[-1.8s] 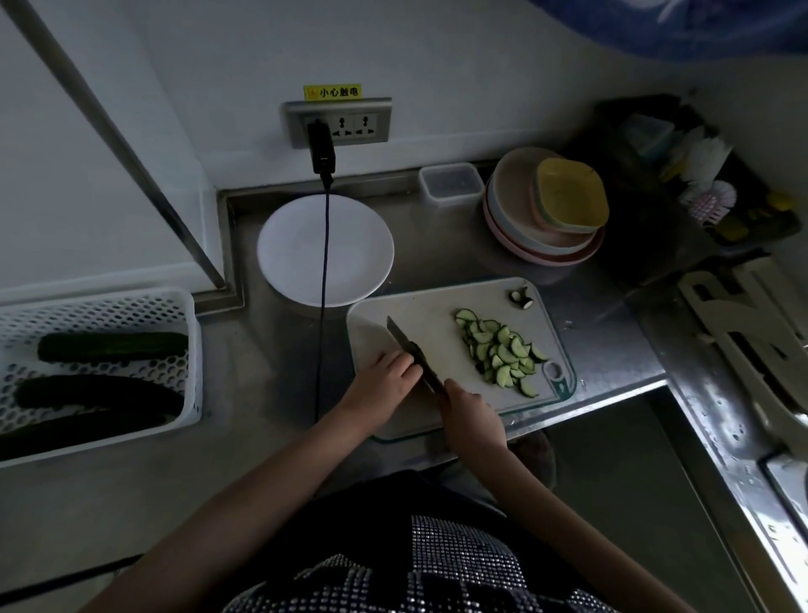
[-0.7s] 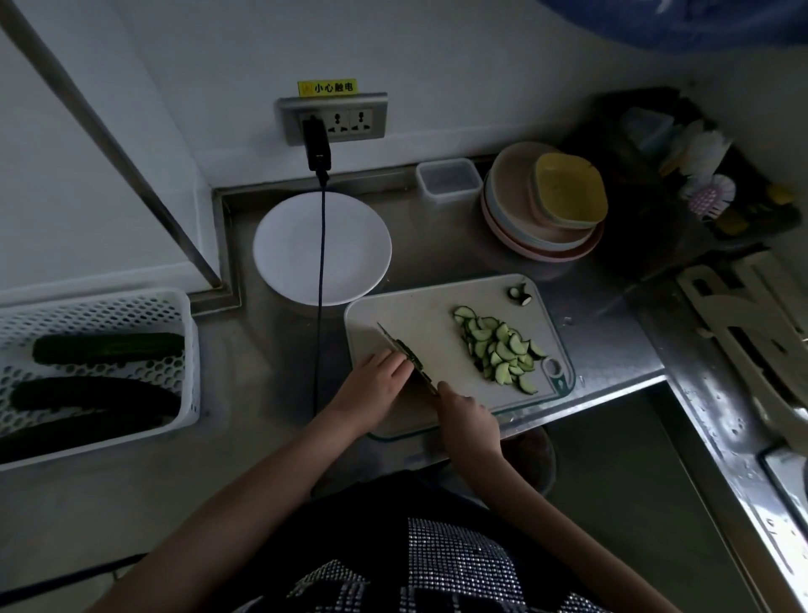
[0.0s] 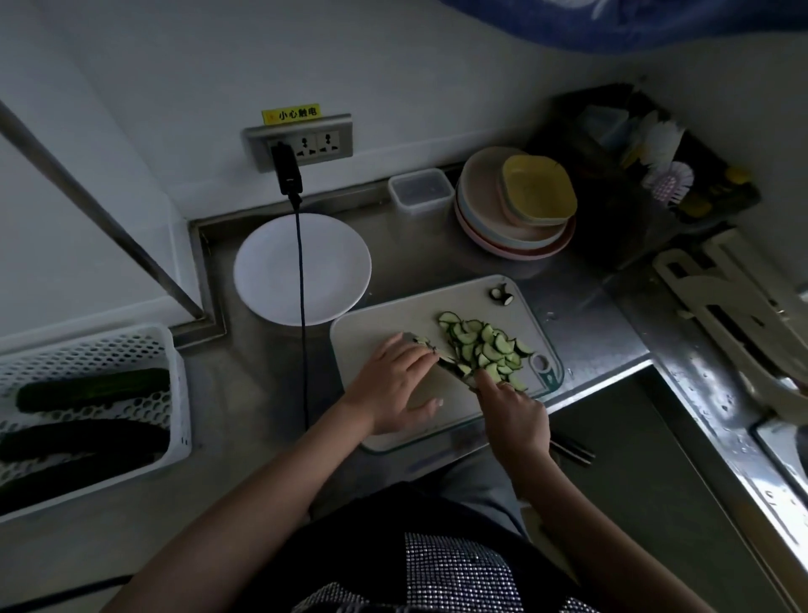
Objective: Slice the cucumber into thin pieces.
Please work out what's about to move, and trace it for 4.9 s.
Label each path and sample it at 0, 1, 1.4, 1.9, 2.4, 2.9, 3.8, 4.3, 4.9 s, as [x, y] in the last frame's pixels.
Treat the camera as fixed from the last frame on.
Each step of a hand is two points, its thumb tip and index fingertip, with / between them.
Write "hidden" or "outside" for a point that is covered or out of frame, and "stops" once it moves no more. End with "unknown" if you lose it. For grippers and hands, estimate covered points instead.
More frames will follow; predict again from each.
kitchen knife: [460, 374] [471, 386] [466, 392] [423, 354] [445, 351] [432, 356] [406, 391] [407, 392] [413, 379]
left hand: [438, 398]/[431, 358] [445, 374]/[426, 371] [454, 365]/[433, 368] [387, 378]/[370, 376] [382, 400]/[371, 385] [385, 406]/[379, 384] [389, 403]/[399, 383] [385, 403]/[395, 386] [392, 394]/[403, 377]
right hand: [491, 397]/[479, 373] [498, 405]/[487, 382] [491, 438]/[488, 404] [434, 383]/[441, 398] [457, 375]/[464, 381] [447, 384]/[457, 393] [420, 426]/[426, 412] [432, 435]/[427, 419] [424, 414]/[434, 414]

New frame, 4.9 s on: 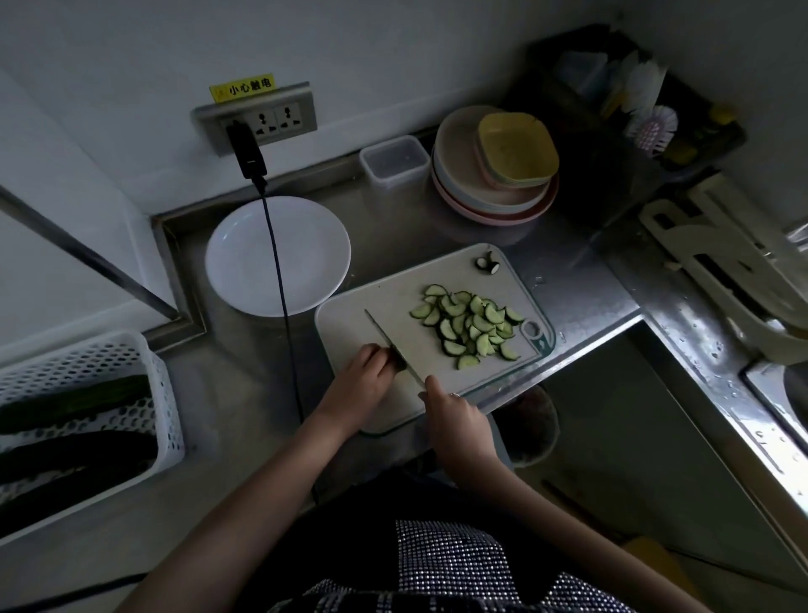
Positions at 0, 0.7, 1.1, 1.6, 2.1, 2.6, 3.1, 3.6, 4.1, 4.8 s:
left hand: [384, 376]/[394, 358] [381, 376]/[390, 362] [380, 382]/[393, 362] [381, 379]/[389, 365] [380, 379]/[390, 361] [379, 381]/[391, 364] [377, 375]/[383, 364] [374, 377]/[386, 360] [377, 378]/[387, 365] [374, 382]/[380, 369]

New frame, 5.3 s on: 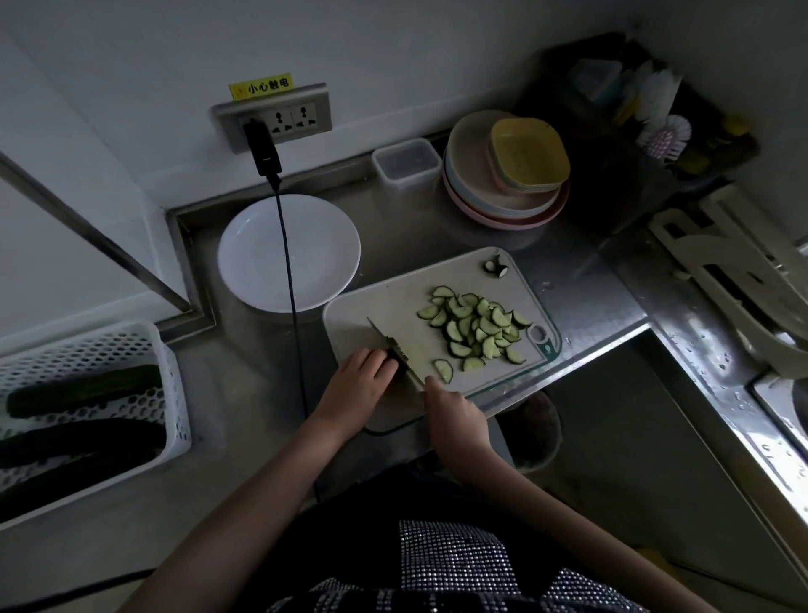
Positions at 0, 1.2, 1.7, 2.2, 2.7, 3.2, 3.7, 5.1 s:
kitchen knife: [405, 365] [403, 359] [403, 364] [405, 351] [399, 359] [401, 363] [407, 348] [396, 356]
right hand: [425, 397]/[429, 394] [418, 388]/[429, 394] [430, 397]/[428, 392] [421, 382]/[433, 387] [416, 390]/[427, 393] [426, 395]/[429, 393] [424, 379]/[434, 386] [412, 388]/[421, 393]

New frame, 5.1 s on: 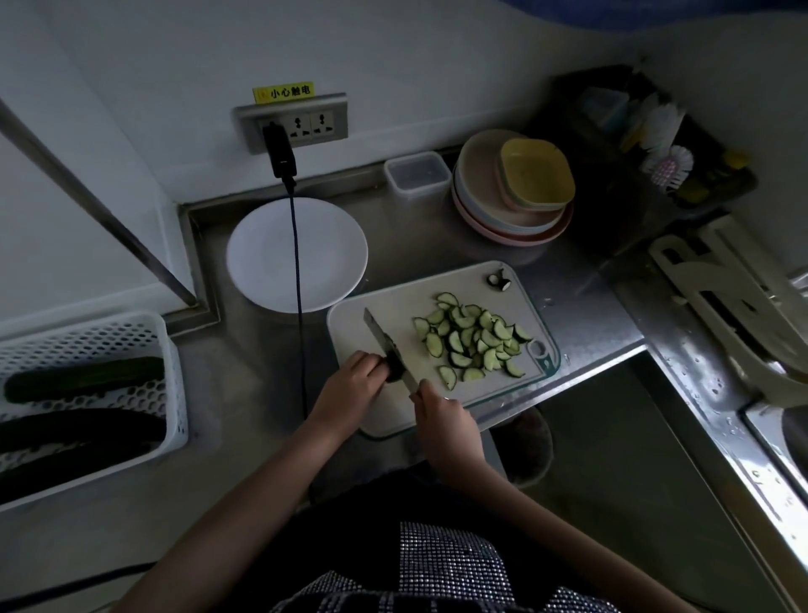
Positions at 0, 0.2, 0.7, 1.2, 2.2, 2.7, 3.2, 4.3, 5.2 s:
left hand: [384, 382]/[384, 375] [383, 381]/[383, 376] [381, 381]/[384, 373] [380, 382]/[384, 372] [383, 381]/[383, 375] [382, 382]/[382, 376] [379, 379]/[381, 374] [369, 383]/[372, 373] [367, 392]/[377, 373]

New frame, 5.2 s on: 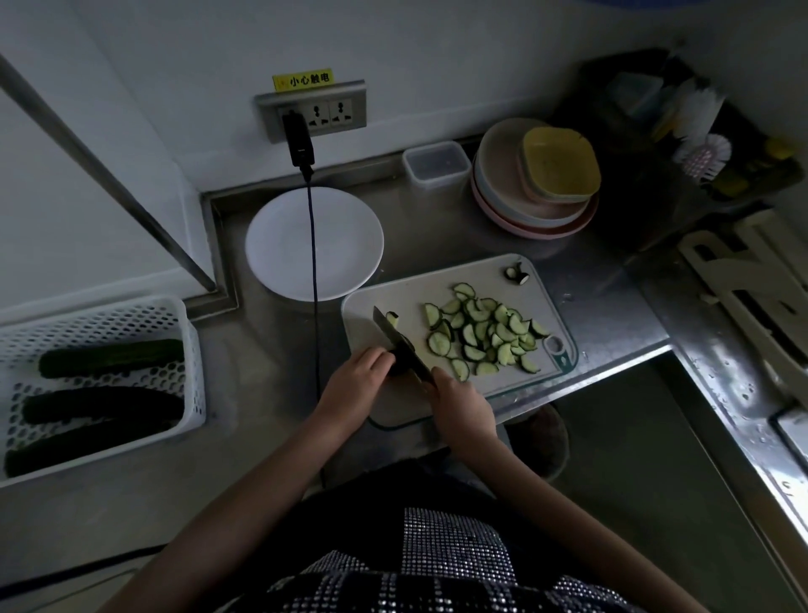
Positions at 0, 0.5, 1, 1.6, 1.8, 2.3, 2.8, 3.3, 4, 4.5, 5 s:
kitchen knife: [409, 354] [414, 343] [405, 353] [412, 356] [432, 342] [405, 352] [400, 353] [423, 349] [406, 355] [401, 357] [445, 347]
right hand: [431, 383]/[436, 385] [431, 377]/[438, 388] [422, 382]/[431, 390] [435, 388]/[438, 389] [445, 373]/[452, 381] [424, 384]/[431, 396] [418, 384]/[428, 391] [443, 385]/[444, 388] [423, 386]/[435, 400] [417, 389]/[426, 400] [459, 381]/[461, 391]

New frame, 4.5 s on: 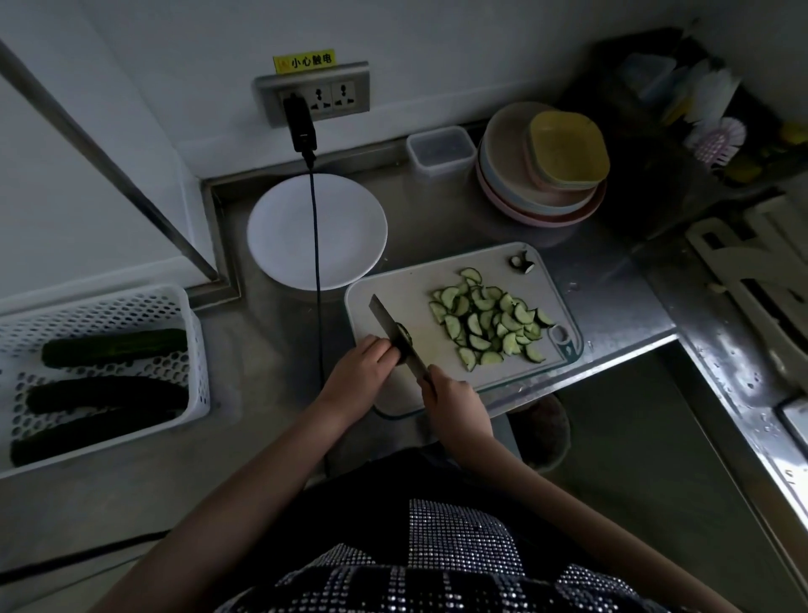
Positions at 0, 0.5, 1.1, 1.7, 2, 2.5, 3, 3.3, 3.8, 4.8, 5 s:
kitchen knife: [405, 346] [450, 336] [408, 353] [407, 354] [403, 357] [444, 342] [405, 359] [405, 357] [403, 358] [463, 333] [480, 339]
half-moon cucumber slice: hidden [381, 288] [381, 288] [381, 288] [381, 288] [381, 288] [381, 288] [381, 288] [381, 288] [426, 308] [437, 306]
left hand: [385, 365]/[391, 357] [385, 365]/[389, 361] [384, 369]/[388, 360] [384, 366]/[389, 357] [382, 367]/[387, 358] [381, 370]/[383, 367] [382, 371]/[389, 359] [381, 371]/[388, 358] [380, 370]/[383, 360] [416, 322]/[412, 283] [429, 314]/[437, 290]
right hand: [421, 379]/[430, 389] [463, 371]/[466, 381] [423, 384]/[433, 396] [422, 386]/[431, 395] [426, 392]/[429, 395] [458, 378]/[466, 392] [420, 388]/[431, 394] [421, 386]/[431, 392] [421, 391]/[427, 395] [476, 363]/[487, 374] [497, 357]/[504, 350]

